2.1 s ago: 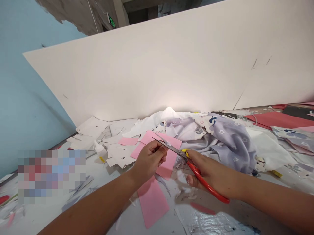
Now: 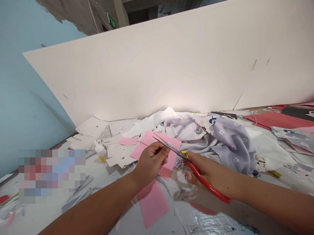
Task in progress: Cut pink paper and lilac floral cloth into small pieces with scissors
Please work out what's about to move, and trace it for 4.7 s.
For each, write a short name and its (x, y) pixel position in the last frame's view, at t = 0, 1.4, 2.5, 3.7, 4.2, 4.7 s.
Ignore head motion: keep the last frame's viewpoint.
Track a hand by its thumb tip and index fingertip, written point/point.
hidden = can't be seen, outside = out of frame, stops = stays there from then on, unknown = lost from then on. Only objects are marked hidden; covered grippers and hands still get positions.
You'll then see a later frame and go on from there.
red and yellow handled scissors: (189, 162) (194, 148) (207, 140) (201, 146) (200, 146) hidden
small lilac floral cloth piece: (167, 146) (169, 149) hidden (177, 156) (179, 160) (184, 157)
left hand: (169, 147)/(166, 156) (171, 147)/(170, 155) (175, 154)/(176, 154) (171, 149)/(171, 159) (178, 162)/(179, 157) (168, 166)/(177, 169)
right hand: (184, 175)/(182, 167) (183, 154)/(195, 162) (189, 150)/(195, 149) (185, 156)/(188, 156) (185, 159)/(190, 156) unknown

